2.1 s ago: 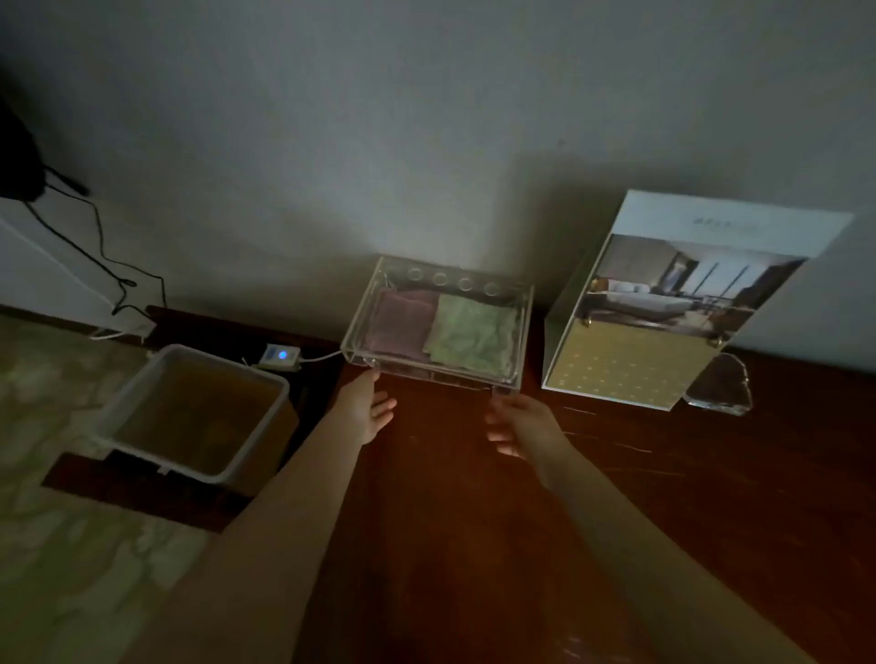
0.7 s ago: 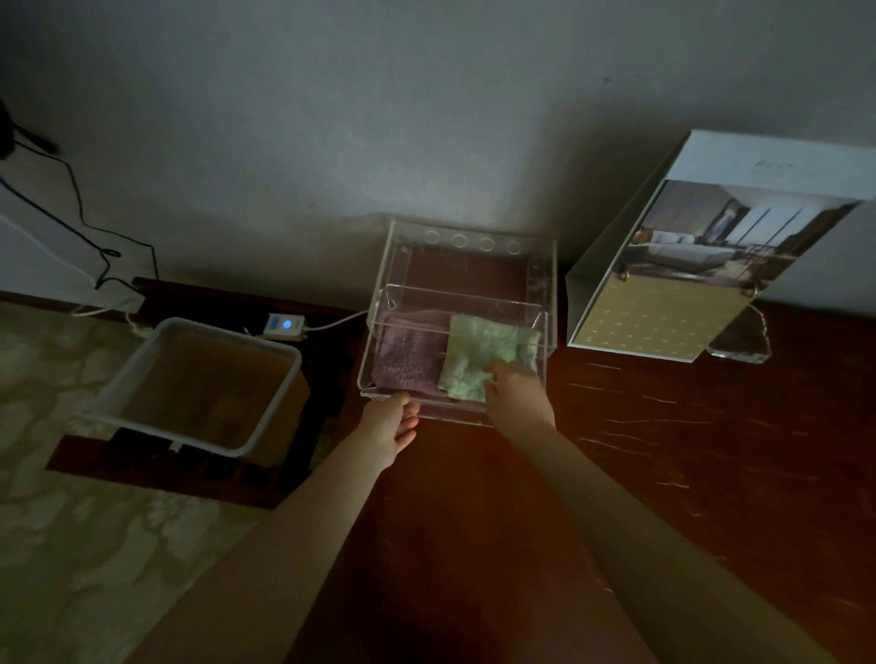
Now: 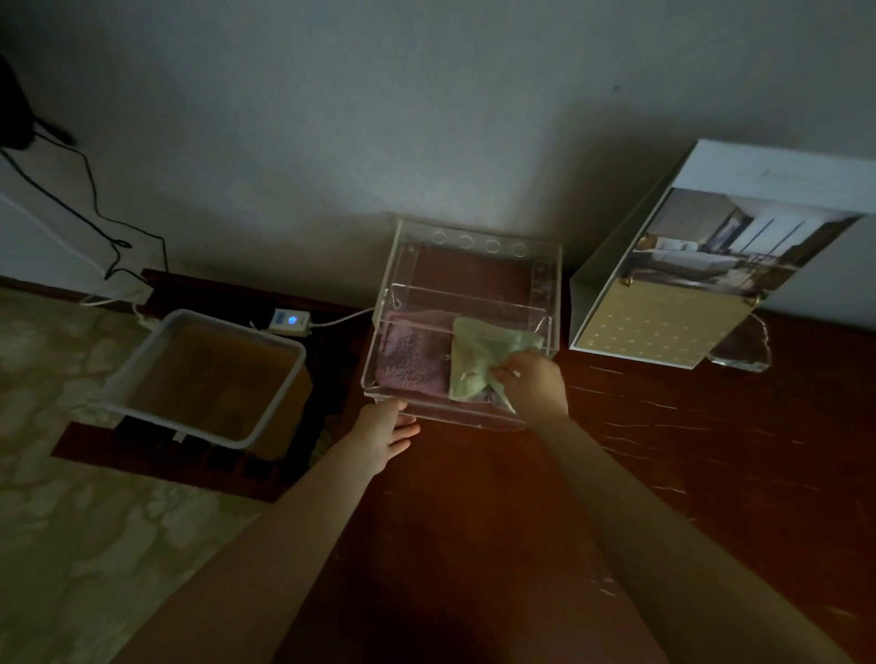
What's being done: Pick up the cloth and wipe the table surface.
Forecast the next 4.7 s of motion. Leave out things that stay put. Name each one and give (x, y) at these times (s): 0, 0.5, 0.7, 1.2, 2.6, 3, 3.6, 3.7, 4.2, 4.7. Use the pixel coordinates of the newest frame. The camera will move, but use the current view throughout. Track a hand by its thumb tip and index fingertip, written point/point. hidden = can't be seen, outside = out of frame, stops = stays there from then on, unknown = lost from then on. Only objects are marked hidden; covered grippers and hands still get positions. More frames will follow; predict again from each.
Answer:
light green cloth: (489, 359) (551, 361) (643, 384) (566, 515) (551, 507) (551, 507) (551, 507) (551, 507) (546, 521) (501, 518)
clear plastic drawer: (457, 356) (457, 355) (460, 357) (460, 358) (471, 303) stops
left hand: (406, 407)/(411, 409) (415, 413)/(417, 409) (426, 420)/(428, 415) (451, 409)/(445, 407) (394, 317)/(397, 321) (392, 309)/(385, 316) (390, 409)/(386, 390) (375, 415)/(377, 395) (358, 460)/(372, 444) (472, 468)/(491, 473)
right hand: (496, 367)/(503, 374) (635, 300)/(610, 316) (762, 279)/(710, 298) (580, 449)/(571, 465) (565, 339)/(533, 350) (566, 329)/(536, 342) (623, 403)/(601, 408) (611, 429)/(596, 436) (543, 488)/(537, 517) (530, 473)/(546, 449)

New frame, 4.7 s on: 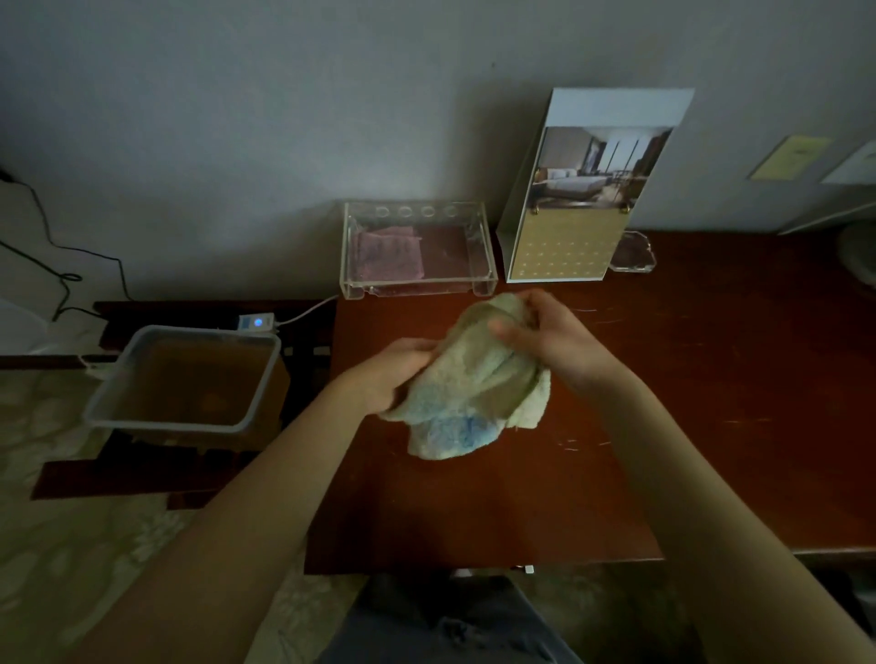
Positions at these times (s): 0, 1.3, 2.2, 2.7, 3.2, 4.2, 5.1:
light green cloth: (476, 379) (468, 470) (426, 358) (419, 353) (379, 504) (392, 485) (416, 348)
left hand: (447, 355)/(462, 356) (320, 428)/(315, 433) (332, 378)/(329, 377) (320, 382)/(312, 377) (277, 426)/(304, 437) (326, 417)/(329, 421) (358, 400)/(320, 386)
right hand: (487, 323)/(496, 314) (444, 507)/(443, 458) (379, 359)/(387, 326) (378, 357)/(384, 326) (315, 592)/(306, 551) (341, 519)/(352, 480) (380, 340)/(390, 310)

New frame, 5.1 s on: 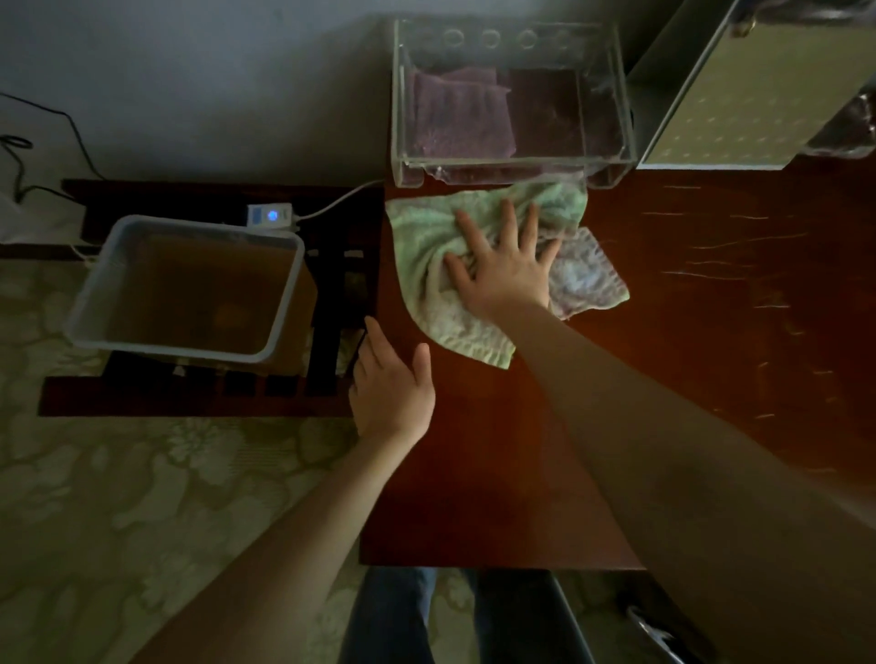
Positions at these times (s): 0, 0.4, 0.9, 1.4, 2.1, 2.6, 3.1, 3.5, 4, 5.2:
light green cloth: (500, 266) (531, 424) (541, 332) (531, 313) (738, 437) (590, 447) (586, 462) (783, 531) (517, 455) outside
left hand: (421, 340)/(367, 316) (375, 336)/(374, 338) (370, 343)/(378, 365) (370, 343)/(380, 365) (421, 410)/(393, 353) (414, 474)/(389, 360) (408, 477)/(389, 351) (409, 479)/(390, 353) (407, 473)/(386, 359) (693, 399)/(639, 347)
right hand: (450, 252)/(463, 207) (483, 437)/(499, 394) (502, 315)/(514, 270) (491, 315)/(500, 291) (667, 434)/(708, 417) (514, 428)/(547, 378) (528, 475)/(532, 427) (713, 488)/(745, 460) (469, 489)/(465, 435) (851, 468)/(829, 424)

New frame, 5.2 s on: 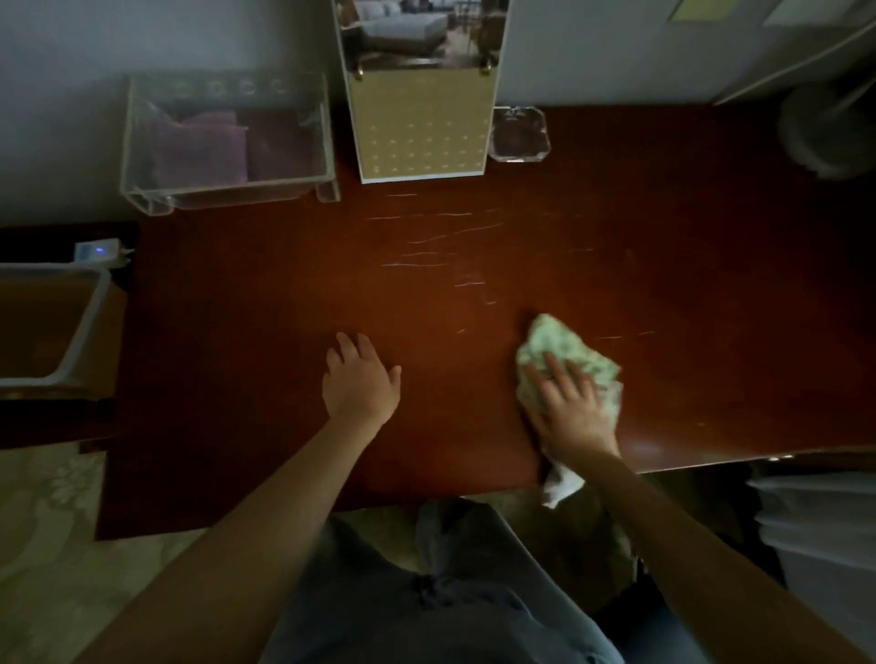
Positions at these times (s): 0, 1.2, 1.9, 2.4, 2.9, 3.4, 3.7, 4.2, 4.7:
light green cloth: (568, 390) (680, 403) (634, 367) (543, 386) (605, 374) (552, 391) (413, 401) (567, 347) (384, 356)
left hand: (396, 363)/(356, 327) (376, 415)/(370, 343) (401, 456)/(378, 357) (402, 454)/(381, 355) (403, 456)/(378, 365) (407, 455)/(367, 361) (395, 445)/(330, 368) (343, 367)/(296, 277) (331, 338)/(297, 243)
right hand: (529, 403)/(532, 372) (624, 375)/(647, 362) (600, 354)/(612, 321) (501, 401)/(494, 359) (572, 370)/(580, 334) (507, 392)/(522, 354) (381, 422)/(357, 380) (532, 321)/(556, 303) (349, 367)/(364, 338)

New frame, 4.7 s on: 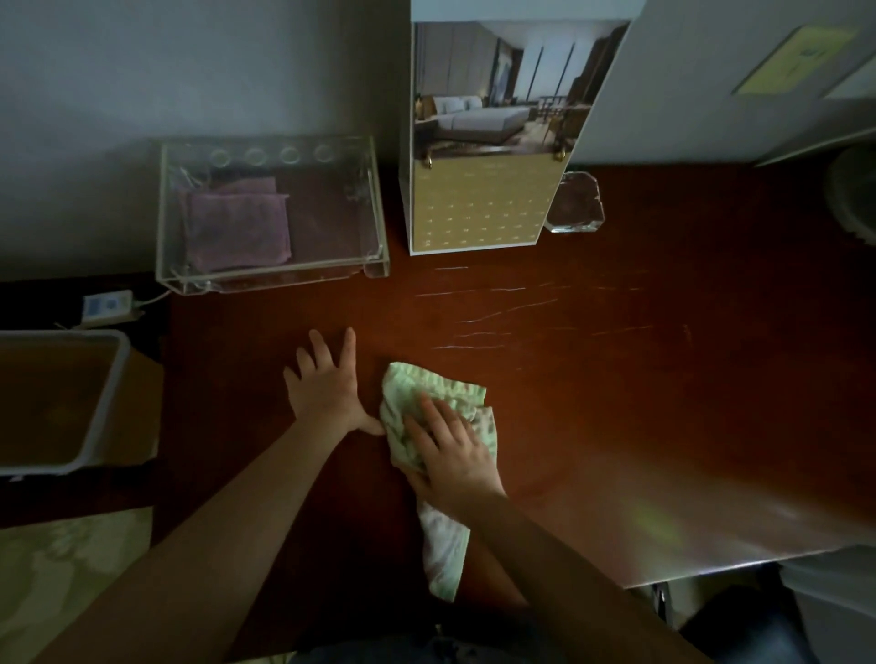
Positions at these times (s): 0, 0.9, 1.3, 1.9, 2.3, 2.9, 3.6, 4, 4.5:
light green cloth: (441, 449) (415, 402) (578, 373) (446, 387) (538, 364) (482, 342) (410, 368) (517, 326) (435, 317)
right hand: (406, 465)/(415, 425) (378, 412)/(373, 371) (562, 344)/(595, 334) (424, 395)/(423, 363) (497, 349)/(513, 335) (449, 325)/(464, 294) (370, 371)/(362, 336) (492, 294)/(521, 270) (393, 314)/(392, 282)

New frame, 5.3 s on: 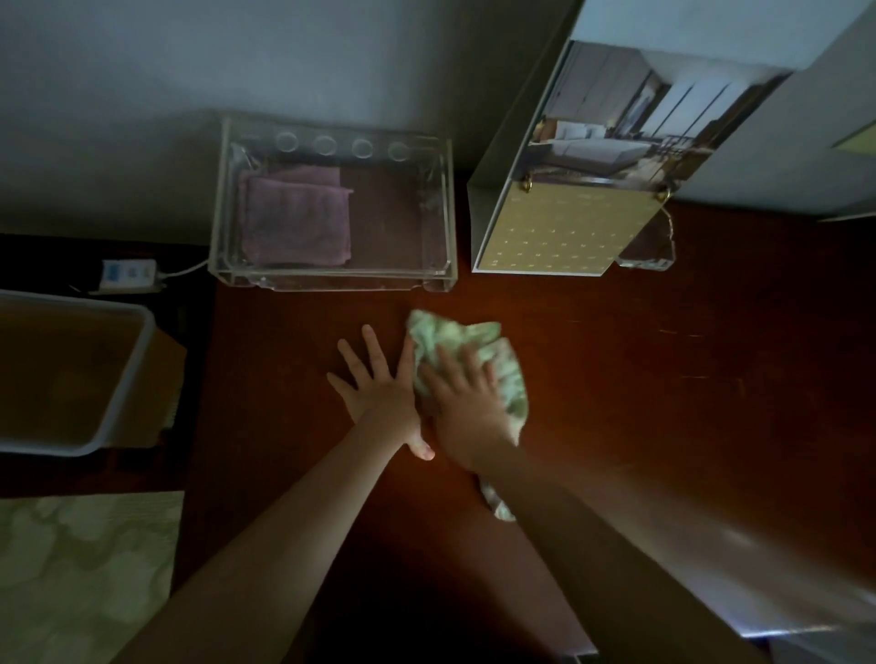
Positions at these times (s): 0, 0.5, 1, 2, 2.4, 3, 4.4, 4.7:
light green cloth: (469, 383) (628, 443) (375, 422) (591, 399) (786, 357) (586, 366) (768, 388) (746, 404)
left hand: (431, 448)/(403, 330) (276, 401)/(226, 364) (294, 408)/(243, 367) (518, 414)/(474, 374) (555, 413)/(522, 370) (525, 428)/(506, 369) (576, 405)/(550, 367) (603, 415)/(578, 376)
right hand: (427, 398)/(424, 348) (609, 401)/(642, 390) (342, 426)/(334, 379) (574, 403)/(561, 370) (767, 335)/(779, 320) (561, 365)/(553, 329) (762, 366)/(765, 350) (724, 389)/(731, 358)

